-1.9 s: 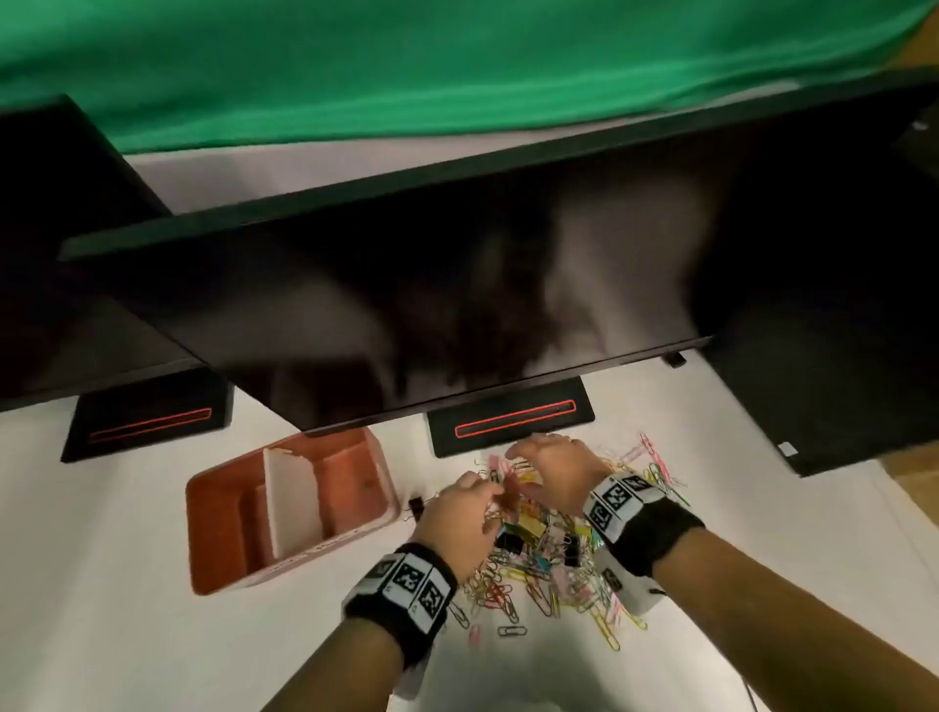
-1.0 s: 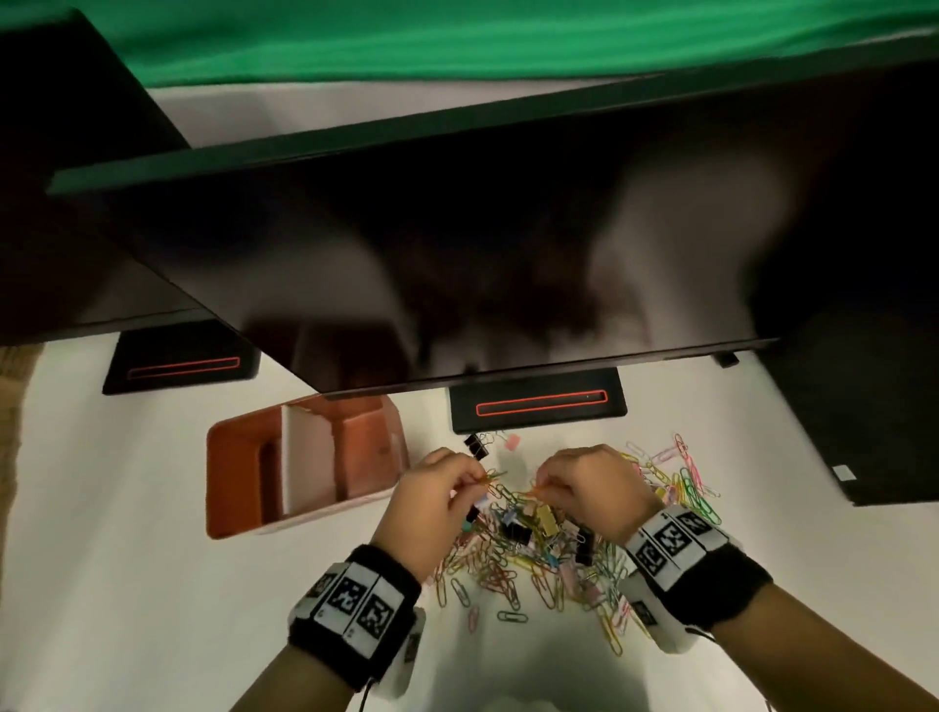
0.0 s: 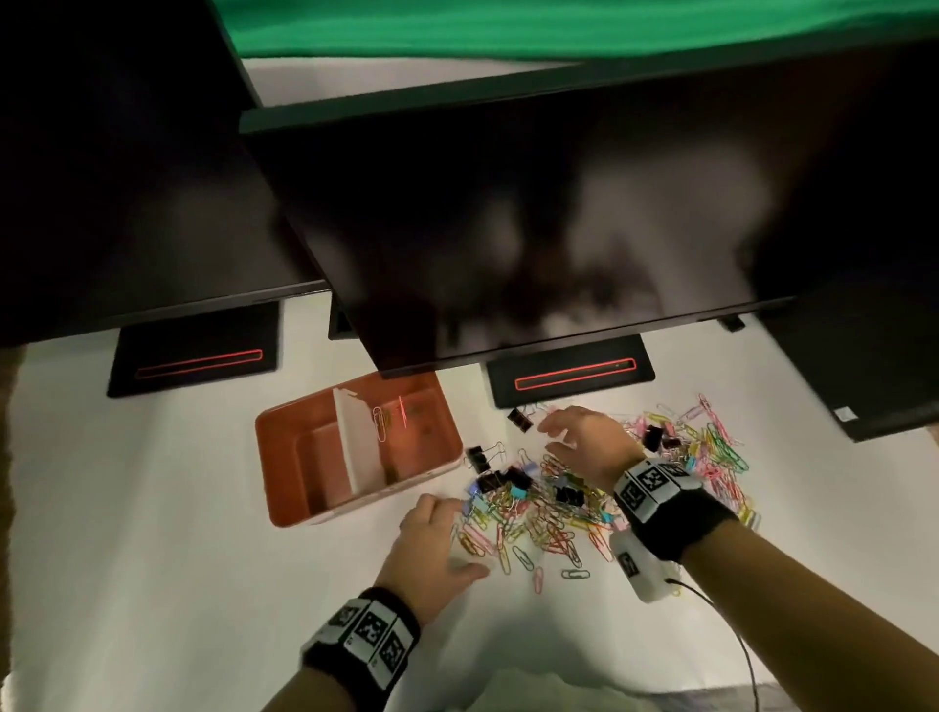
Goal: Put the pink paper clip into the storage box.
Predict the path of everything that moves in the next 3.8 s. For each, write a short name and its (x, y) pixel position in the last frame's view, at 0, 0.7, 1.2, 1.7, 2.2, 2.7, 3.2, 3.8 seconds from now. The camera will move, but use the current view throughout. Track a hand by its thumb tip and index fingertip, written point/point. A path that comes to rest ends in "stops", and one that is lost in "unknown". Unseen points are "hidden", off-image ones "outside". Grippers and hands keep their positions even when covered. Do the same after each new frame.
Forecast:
black binder clip: (490, 482) (490, 482) (490, 482) (490, 482) (490, 482) (494, 487) (457, 496) (402, 510)
black binder clip: (518, 477) (518, 477) (518, 477) (518, 477) (518, 477) (530, 478) (563, 434) (565, 426)
left hand: (492, 563)/(473, 505) (478, 526)/(465, 516) (466, 529)/(469, 525) (430, 482)/(431, 479) (490, 521)/(492, 478) (483, 494)/(492, 489) (434, 528)/(441, 511) (482, 543)/(486, 526)
right hand: (549, 444)/(538, 427) (541, 474)/(544, 474) (552, 459)/(548, 456) (473, 425)/(462, 416) (524, 467)/(505, 452) (526, 491)/(524, 474) (542, 450)/(539, 425) (515, 498)/(510, 490)

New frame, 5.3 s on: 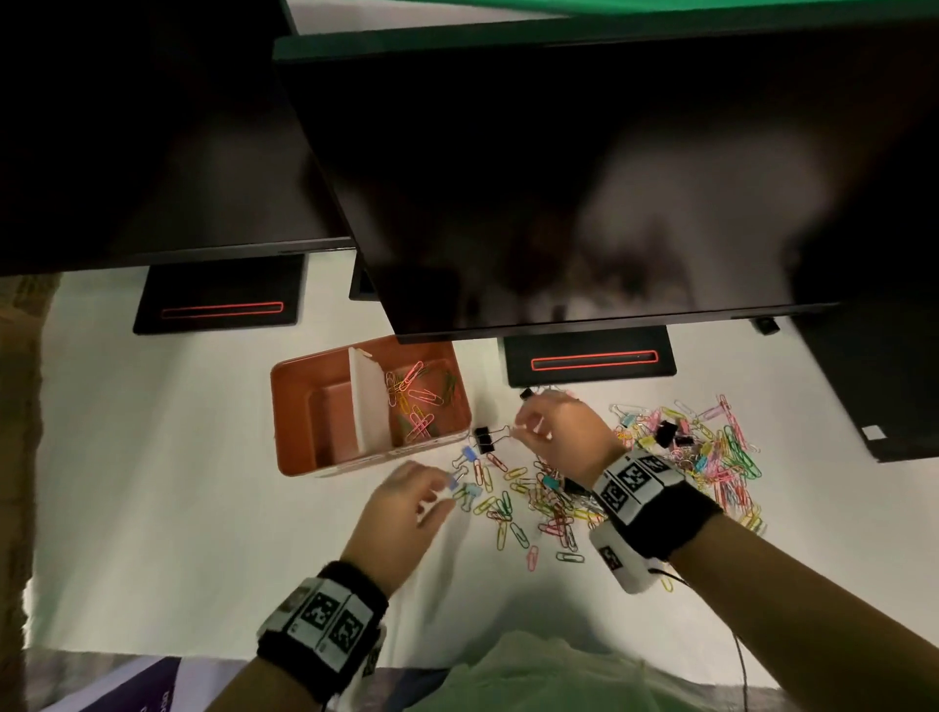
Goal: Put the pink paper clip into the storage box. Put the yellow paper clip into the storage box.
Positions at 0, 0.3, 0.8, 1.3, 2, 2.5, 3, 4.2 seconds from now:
left hand: (450, 500)/(457, 484) (459, 497)/(470, 480) (455, 491)/(464, 490) (463, 494)/(482, 472) (476, 497)/(481, 496) (491, 502)/(489, 497) (477, 513)/(475, 514) (478, 478)/(477, 476)
right hand: (512, 428)/(515, 422) (499, 485)/(493, 438) (517, 464)/(508, 472) (510, 490)/(493, 461) (515, 480)/(506, 475) (521, 477)/(510, 482) (505, 430)/(499, 427) (509, 497)/(488, 477)

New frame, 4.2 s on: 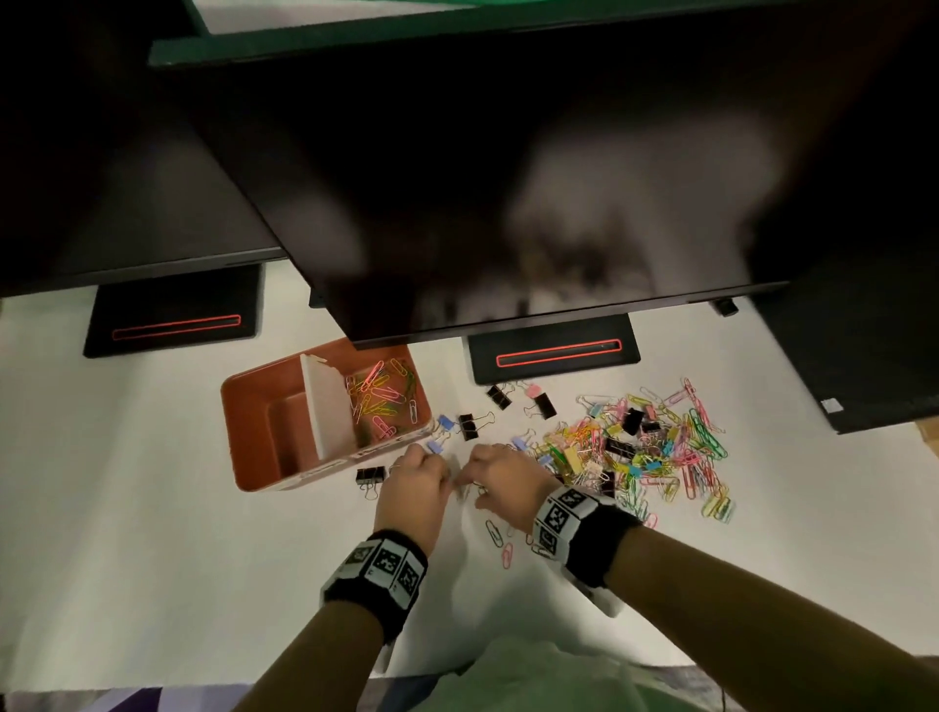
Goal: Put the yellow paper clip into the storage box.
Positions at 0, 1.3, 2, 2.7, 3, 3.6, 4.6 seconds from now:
left hand: (449, 480)/(447, 477) (470, 497)/(473, 472) (481, 521)/(486, 510) (489, 518)/(487, 513) (494, 517)/(495, 510) (485, 494)/(484, 490) (443, 462)/(443, 443)
right hand: (480, 497)/(459, 478) (517, 459)/(498, 444) (514, 464)/(502, 464) (541, 531)/(522, 528) (538, 515)/(533, 514) (537, 497)/(535, 498) (486, 420)/(472, 417)

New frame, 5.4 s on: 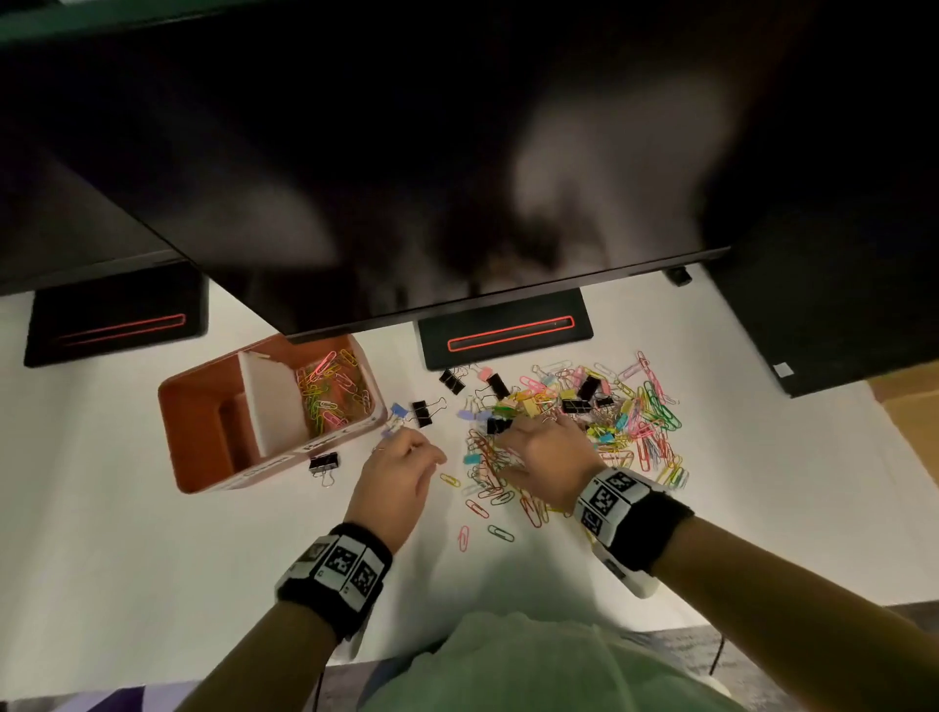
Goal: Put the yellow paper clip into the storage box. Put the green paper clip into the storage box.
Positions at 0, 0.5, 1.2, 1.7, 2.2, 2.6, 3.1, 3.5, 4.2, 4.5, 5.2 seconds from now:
black binder clip: (499, 426) (499, 426) (499, 426) (499, 426) (499, 426) (499, 426) hidden hidden (486, 408) (479, 420) hidden
left hand: (428, 467)/(439, 461) (448, 501)/(455, 486) (470, 513)/(467, 518) (473, 487)/(474, 486) (463, 491)/(468, 487) (458, 476)/(466, 463) (369, 427)/(377, 423) (301, 405)/(303, 367) (484, 430)/(488, 397) (477, 427)/(475, 421) (467, 436)/(468, 399)
right hand: (497, 469)/(492, 438) (502, 447)/(491, 439) (517, 464)/(493, 439) (503, 468)/(489, 458) (507, 458)/(496, 454) (497, 447)/(487, 442) (411, 401)/(401, 396) (315, 389)/(312, 363) (496, 414)/(495, 394) (503, 421)/(501, 414) (504, 409)/(497, 387)

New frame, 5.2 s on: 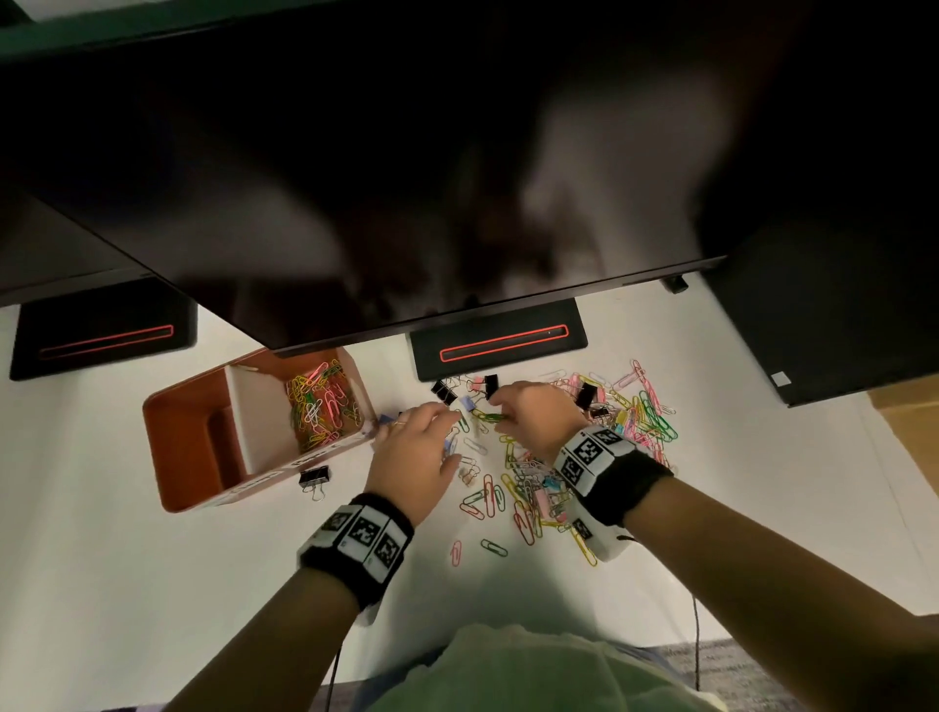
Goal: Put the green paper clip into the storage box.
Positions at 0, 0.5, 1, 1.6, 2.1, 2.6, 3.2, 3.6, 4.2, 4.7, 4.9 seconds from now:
bunch of green paper clips: (493, 418) (477, 433) (493, 444) (514, 459) (504, 452) (484, 428) hidden hidden hidden hidden hidden
green paper clip: hidden hidden hidden hidden (458, 435) (401, 402) hidden hidden hidden hidden hidden
left hand: (459, 450)/(460, 412) (471, 452)/(472, 445) (467, 450)/(471, 447) (467, 443)/(474, 419) (453, 433)/(455, 426) (406, 409)/(413, 402) (355, 456)/(361, 427) (423, 462)/(440, 449) (461, 513)/(477, 491) (464, 506)/(461, 502) (455, 506)/(452, 504)
right hand: (496, 421)/(490, 399) (483, 418)/(489, 423) (499, 444)/(489, 436) (514, 458)/(498, 455) (504, 448)/(498, 449) (477, 431)/(472, 430) (370, 403)/(360, 375) (497, 500)/(480, 464) (486, 486)/(483, 464) (486, 475)/(487, 476) (498, 465)/(496, 469)

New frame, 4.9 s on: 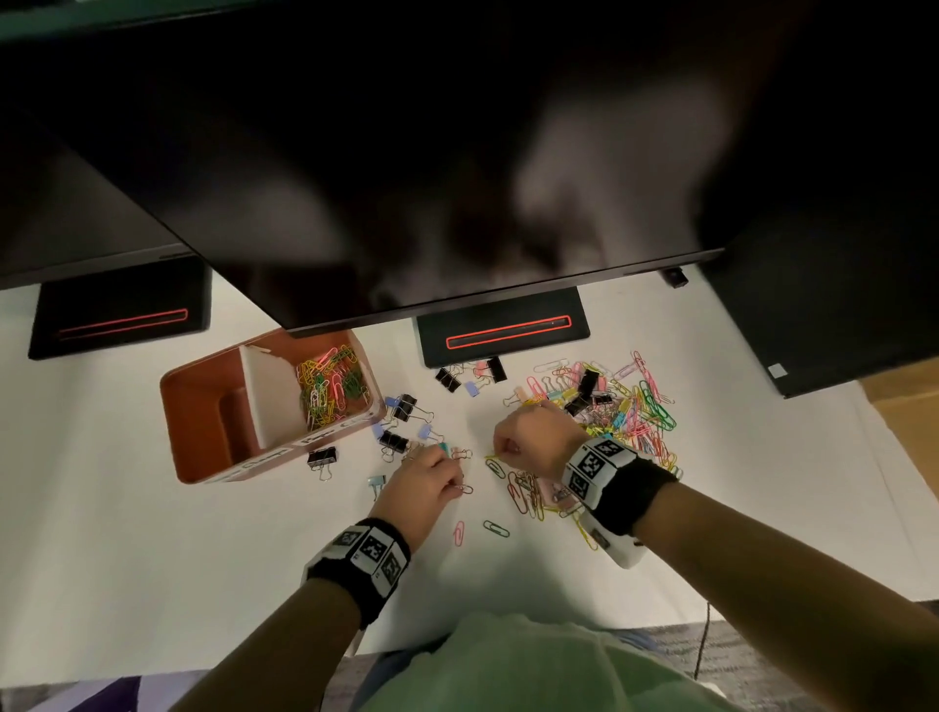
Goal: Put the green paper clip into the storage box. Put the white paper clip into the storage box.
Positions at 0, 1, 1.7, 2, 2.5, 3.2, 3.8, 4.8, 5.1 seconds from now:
bunch of colored paper clips: hidden (471, 469) (335, 388) hidden hidden hidden hidden hidden hidden
left hand: (459, 487)/(456, 486) (427, 493)/(433, 487) (300, 396)/(297, 380) (321, 415)/(322, 389) (474, 540)/(450, 521) (512, 506)/(535, 466) (508, 476)/(504, 479) (485, 471)/(487, 472) (382, 423)/(383, 421)
right hand: (502, 447)/(499, 452) (484, 463)/(479, 458) (342, 385)/(345, 386) (363, 390)/(356, 375) (555, 523)/(542, 503) (571, 539)/(552, 462) (569, 507)/(553, 445) (550, 464)/(544, 460) (497, 428)/(490, 425)

